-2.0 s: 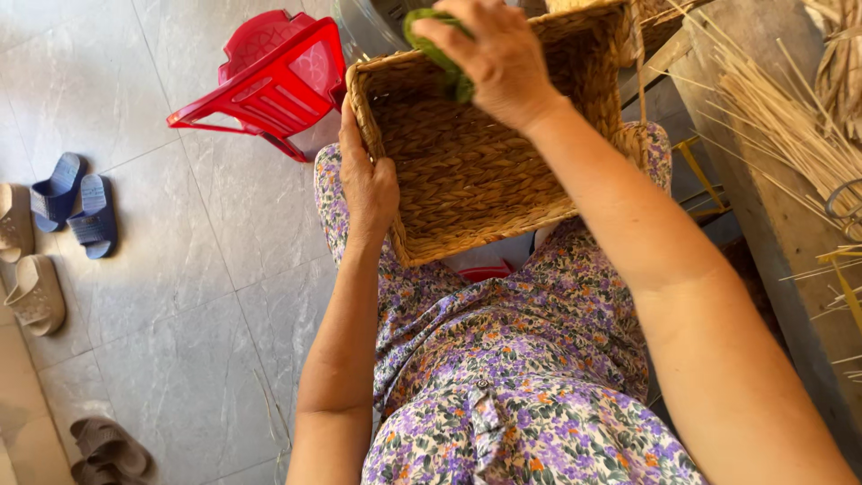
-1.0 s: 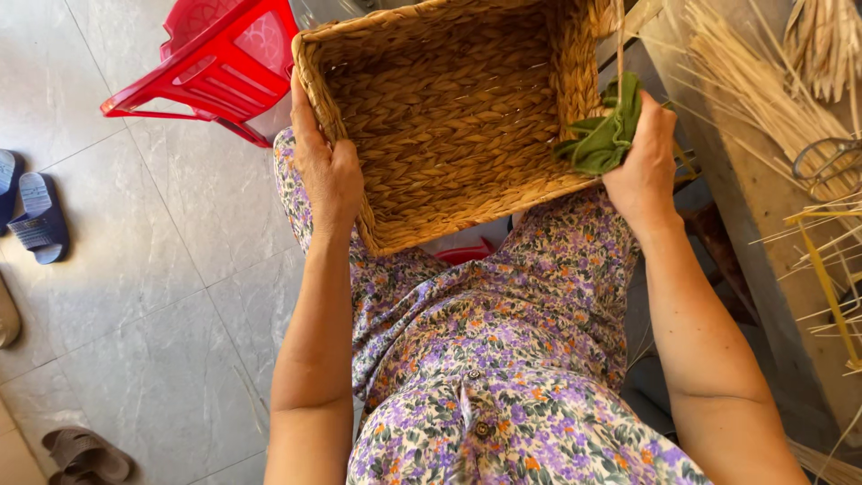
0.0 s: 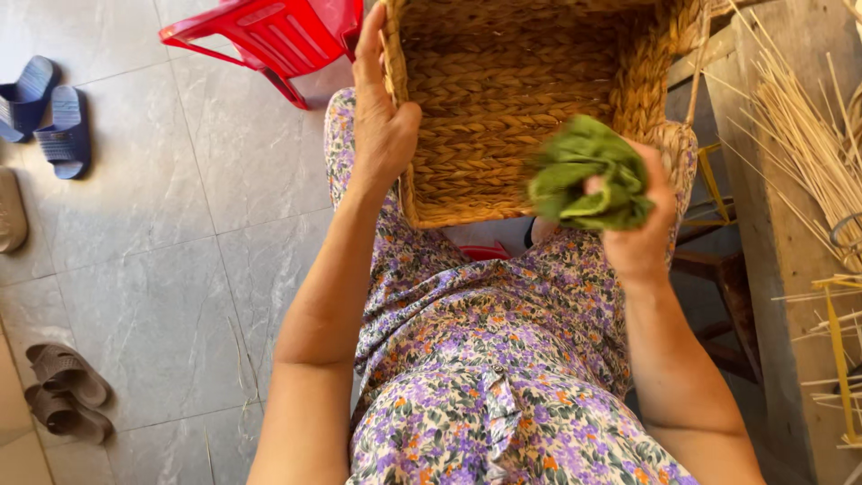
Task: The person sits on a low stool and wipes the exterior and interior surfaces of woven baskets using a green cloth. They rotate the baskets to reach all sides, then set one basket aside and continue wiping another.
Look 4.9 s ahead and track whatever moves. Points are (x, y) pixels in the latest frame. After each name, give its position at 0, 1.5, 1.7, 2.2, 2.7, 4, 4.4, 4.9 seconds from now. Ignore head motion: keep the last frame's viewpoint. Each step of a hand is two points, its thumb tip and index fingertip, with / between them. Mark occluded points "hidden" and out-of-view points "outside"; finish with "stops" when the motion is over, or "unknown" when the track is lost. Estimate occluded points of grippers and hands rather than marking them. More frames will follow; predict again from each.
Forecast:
green cloth: (587, 175) (386, 173) (408, 216) (379, 176) (493, 194) (773, 195) (729, 183) (678, 170)
small woven basket: (539, 101) (525, 100) (534, 106) (522, 108) (526, 108) (481, 119) (413, 89) (501, 117)
left hand: (404, 113)/(378, 23) (358, 13)/(390, 13) (365, 19)/(395, 13) (354, 18)/(383, 16) (363, 24)/(379, 16) (354, 93)/(317, 23) (299, 103)/(264, 41) (380, 68)/(361, 9)
right hand: (587, 174)/(603, 148) (383, 206)/(367, 155) (404, 245)/(387, 201) (375, 207)/(358, 151) (470, 216)/(467, 188) (763, 208)/(798, 189) (729, 188)/(762, 171) (664, 165)/(682, 146)

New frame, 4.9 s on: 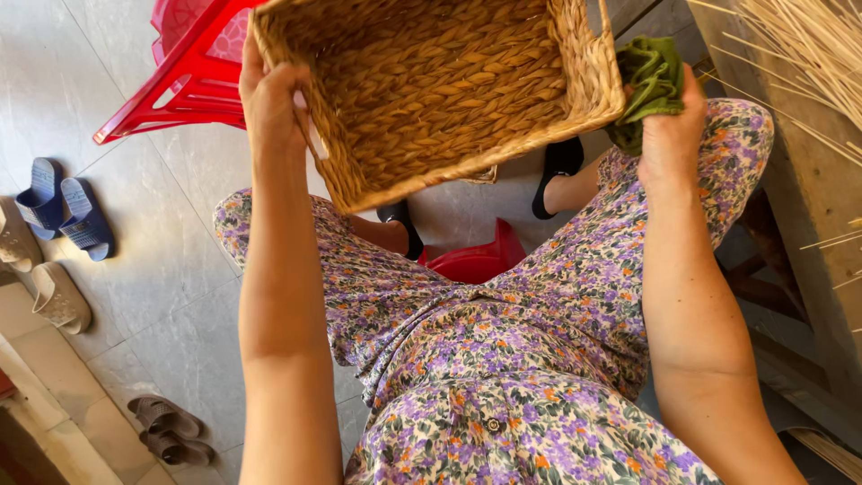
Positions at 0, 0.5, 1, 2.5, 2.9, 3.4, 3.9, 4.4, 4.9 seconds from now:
green cloth: (646, 88) (610, 107) (645, 64) outside outside outside outside outside outside
small woven basket: (438, 84) (444, 73) (443, 42) outside outside outside outside (371, 28) (339, 73)
left hand: (300, 68)/(262, 10) (346, 111)/(348, 92) (398, 149)/(378, 129) (335, 127)/(305, 106) (335, 129)/(307, 108) (334, 134)/(307, 109) (335, 127)/(308, 103) (342, 114)/(300, 101) (328, 85)/(292, 86)
right hand: (630, 86)/(645, 59) (590, 109)/(601, 82) (643, 64)/(669, 33) outside outside outside outside outside outside

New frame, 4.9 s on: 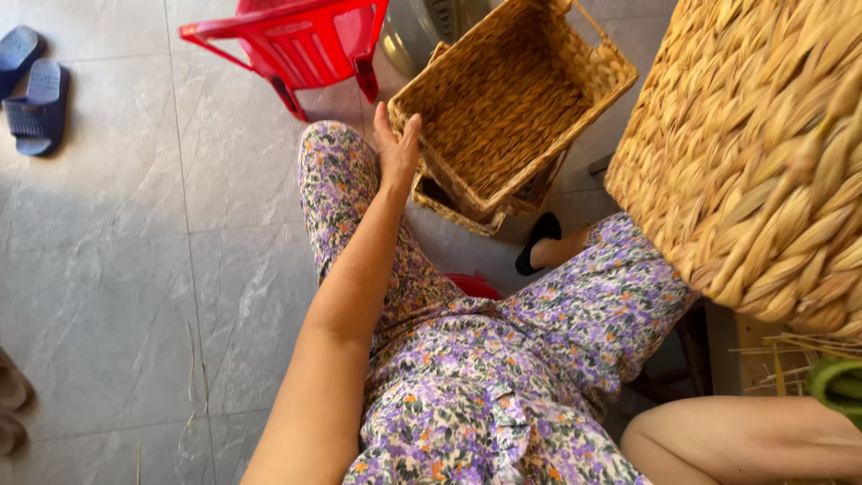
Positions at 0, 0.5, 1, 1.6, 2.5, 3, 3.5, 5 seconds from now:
green cloth: (838, 388) (805, 397) (832, 430) hidden hidden (735, 240) (740, 228) (691, 196)
small woven basket: (509, 101) (453, 139) (369, 111) (229, 64) (187, 196) (275, 174) stops
large woven basket: (748, 155) (669, 198) (573, 208) (572, 257) (571, 164) (556, 161) (545, 179) (526, 162)
left hand: (417, 115)/(380, 100) (440, 138)/(413, 127) (361, 122)/(343, 78) (169, 65)/(143, 11) (171, 266)/(174, 270) (258, 100)/(245, 82) (381, 99)/(374, 62) (366, 61)/(379, 44)
right hand: (821, 118)/(819, 114) (799, 178)/(798, 171) (792, 198)/(792, 192) (782, 216)/(784, 210) (776, 195)/(779, 187) (774, 197)/(780, 189) (779, 189)/(787, 180) (619, 198)/(670, 161)

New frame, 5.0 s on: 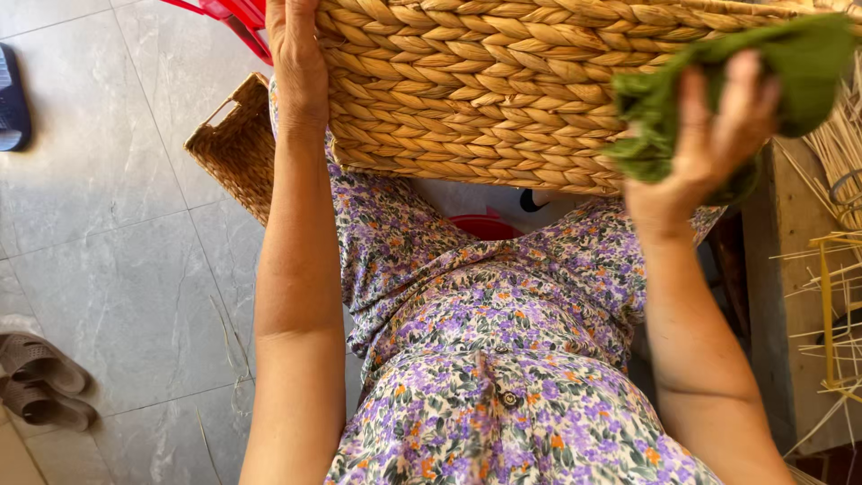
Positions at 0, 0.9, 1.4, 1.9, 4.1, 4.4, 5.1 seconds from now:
green cloth: (727, 101) (738, 107) (450, 155) (632, 183) (679, 98) (686, 100) (464, 114)
large woven basket: (519, 88) (521, 93) (546, 113) (514, 118) (557, 100) (551, 98) (574, 114)
left hand: outside outside (302, 4)/outside outside outside/(388, 19) unknown
right hand: (636, 116)/(701, 59) (679, 126)/(733, 84) (426, 197)/(385, 165) (570, 220)/(578, 192) (667, 108)/(710, 93) (674, 108)/(719, 93) (440, 170)/(412, 119)

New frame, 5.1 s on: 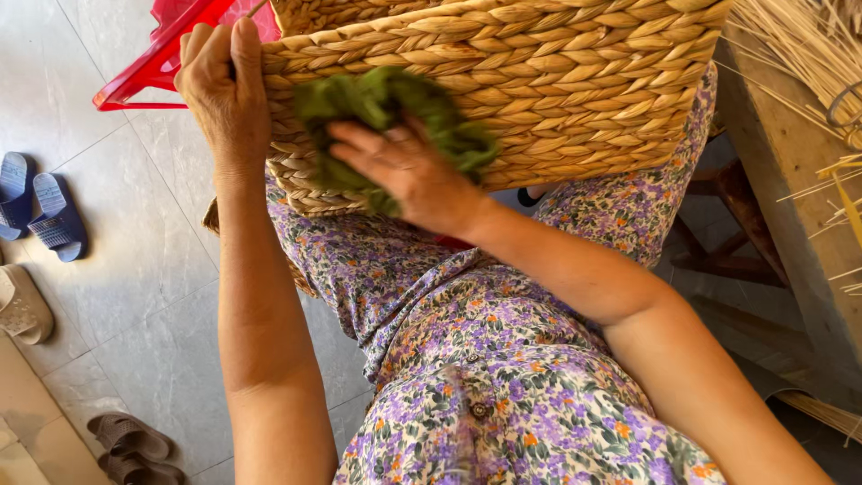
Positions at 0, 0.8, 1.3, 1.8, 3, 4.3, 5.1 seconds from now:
green cloth: (391, 128) (450, 104) (593, 54) (518, 140) (407, 151) (349, 96) (636, 49)
large woven basket: (492, 94) (483, 86) (467, 91) (496, 84) (479, 93) (477, 84) (460, 86)
left hand: (244, 16)/(239, 59) (239, 27)/(239, 47) (246, 34)/(240, 56) (240, 55)/(244, 72) (214, 26)/(238, 39) (174, 46)/(227, 48) (343, 35)/(308, 11)
right hand: (388, 184)/(342, 148) (368, 171)/(335, 125) (554, 74)/(568, 37) (431, 218)/(424, 187) (369, 203)/(325, 160) (335, 154)/(291, 119) (605, 64)/(628, 26)

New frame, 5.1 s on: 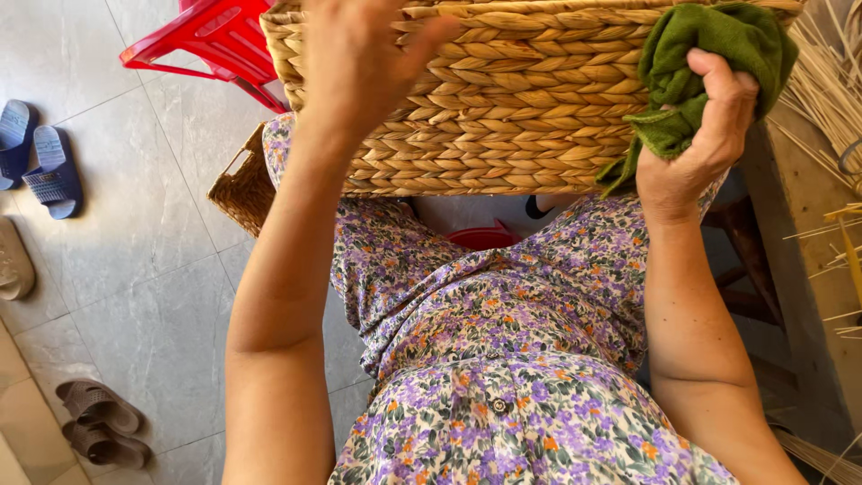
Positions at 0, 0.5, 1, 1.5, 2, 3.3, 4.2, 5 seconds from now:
green cloth: (700, 81) (701, 96) (699, 98) (699, 100) (630, 101) (409, 100) (431, 134) (554, 73)
large woven basket: (519, 92) (520, 100) (520, 102) (518, 104) (533, 93) (546, 74) (529, 71) (509, 79)
right hand: (666, 91)/(699, 58) (651, 100)/(690, 70) (646, 100)/(686, 72) (647, 105)/(685, 78) (586, 118)/(597, 86) (366, 167)/(308, 112) (380, 184)/(355, 143) (522, 83)/(527, 48)

